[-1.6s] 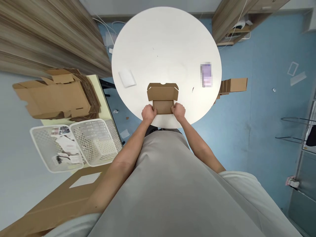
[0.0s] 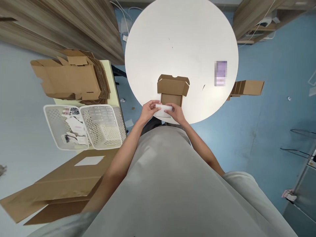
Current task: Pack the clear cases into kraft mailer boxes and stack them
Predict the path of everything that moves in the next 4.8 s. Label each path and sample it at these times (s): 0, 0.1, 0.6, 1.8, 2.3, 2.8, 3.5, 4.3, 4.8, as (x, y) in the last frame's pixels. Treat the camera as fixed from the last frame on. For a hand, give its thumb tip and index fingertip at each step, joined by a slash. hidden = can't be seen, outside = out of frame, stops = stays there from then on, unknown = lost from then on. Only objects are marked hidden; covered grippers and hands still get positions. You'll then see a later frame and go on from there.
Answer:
kraft mailer box: (172, 93) (172, 93) (172, 93) (172, 93) (175, 93) (174, 98) stops
white wrapped packet: (163, 111) (168, 108) (172, 101) (176, 101) (176, 101) hidden hidden hidden hidden
left hand: (162, 108)/(160, 102) (165, 105)/(162, 100) (168, 99)/(168, 99) (162, 84)/(158, 74) (163, 81)/(164, 82) (161, 107)/(165, 104) (163, 112)/(164, 105) (164, 108)/(166, 106) (165, 105)/(164, 102)
right hand: (165, 110)/(165, 105) (168, 107)/(169, 103) (173, 99)/(173, 98) (183, 83)/(185, 79) (187, 85)/(186, 88) (185, 108)/(182, 108) (182, 112)/(183, 110) (185, 106)/(184, 110) (185, 102)/(182, 100)

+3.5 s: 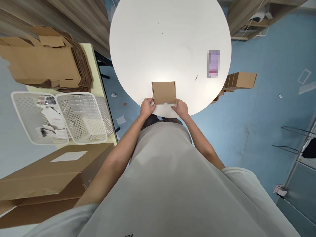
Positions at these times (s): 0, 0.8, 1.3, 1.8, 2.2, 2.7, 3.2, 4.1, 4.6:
kraft mailer box: (164, 92) (164, 91) (164, 90) (169, 95) (168, 95) (168, 94) (172, 104) (232, 104) (247, 76)
left hand: (153, 105)/(155, 98) (154, 101)/(156, 99) (155, 96)/(154, 94) (157, 93)/(157, 97) (158, 94)/(157, 97) (157, 93)/(155, 90) (162, 106)/(161, 103) (227, 109)/(224, 102) (240, 82)/(240, 75)
right hand: (173, 106)/(174, 103) (177, 99)/(175, 103) (176, 93)/(173, 92) (180, 90)/(184, 100) (180, 92)/(180, 99) (179, 92)/(178, 93) (183, 103)/(182, 101) (245, 111)/(238, 108) (261, 80)/(255, 81)

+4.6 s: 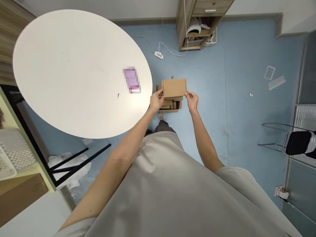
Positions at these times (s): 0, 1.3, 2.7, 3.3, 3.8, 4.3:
kraft mailer box: (174, 88) (172, 89) (146, 108) stops
right hand: (185, 91)/(184, 91) (182, 93)/(183, 93) (40, 170)/(42, 168) outside outside outside

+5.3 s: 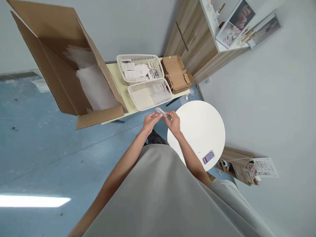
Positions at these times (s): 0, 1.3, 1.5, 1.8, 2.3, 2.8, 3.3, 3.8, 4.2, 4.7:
clear hinged plastic case: (162, 113) (177, 125) (181, 122) (186, 120) (186, 124) (186, 118) stops
left hand: (162, 115)/(159, 113) (175, 132)/(178, 121) (174, 135)/(181, 119) (176, 135)/(184, 118) (179, 136)/(186, 122) (177, 119)/(178, 109) (183, 104)/(181, 100) (180, 102)/(179, 98) (172, 95)/(171, 91) (149, 89)/(145, 84)
right hand: (164, 115)/(163, 114) (185, 130)/(180, 124) (195, 117)/(188, 120) (197, 113)/(188, 119) (190, 130)/(189, 125) (189, 119)/(189, 119) (185, 118)/(186, 118) (185, 118)/(187, 120) (186, 100)/(187, 101) (154, 76)/(154, 74)

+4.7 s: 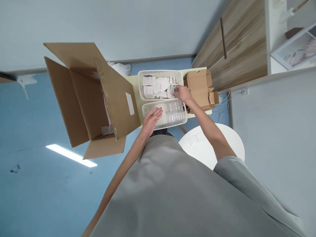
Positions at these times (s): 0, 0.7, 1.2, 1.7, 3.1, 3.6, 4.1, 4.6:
card of dark press-on nails: (174, 90) (175, 91) (184, 134) (193, 164) (205, 156) (207, 161) stops
left hand: (160, 116)/(160, 107) (158, 120)/(159, 112) (184, 131)/(187, 130) (192, 156)/(194, 154) (194, 146)/(190, 144) (194, 149)/(192, 144) (192, 152)/(190, 148) (191, 151)/(191, 146)
right hand: (173, 94)/(174, 90) (179, 88)/(178, 90) (188, 136)/(186, 128) (191, 160)/(192, 153) (196, 150)/(195, 148) (202, 155)/(198, 153) (198, 157)/(195, 153) (197, 155)/(193, 152)

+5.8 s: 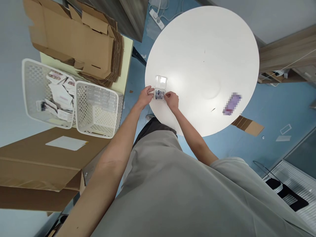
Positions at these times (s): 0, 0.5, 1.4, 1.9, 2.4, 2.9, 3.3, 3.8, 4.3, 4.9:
clear hinged plastic case: (160, 88) (161, 91) (164, 97) (164, 97) (164, 97) (159, 84) stops
card of dark press-on nails: (159, 95) (163, 98) (163, 98) (164, 97) (164, 97) (159, 84) stops
white foam wrapping sheet: hidden hidden hidden hidden hidden hidden hidden (60, 162) (60, 162) (62, 150)
left hand: (156, 95)/(153, 85) (156, 95)/(152, 84) (159, 94)/(154, 88) (160, 101)/(159, 100) (159, 101)/(159, 100) (155, 89)/(155, 88) (152, 93)/(152, 89) (104, 139)/(104, 126) (51, 209)/(40, 195) (55, 207)/(42, 195)
right hand: (165, 95)/(164, 96) (167, 92)/(168, 91) (171, 96)/(170, 95) (169, 101)/(168, 102) (169, 101)/(168, 103) (163, 89)/(162, 93) (167, 90)/(166, 92) (134, 114)/(136, 112) (20, 215)/(21, 205) (36, 157)/(29, 153)

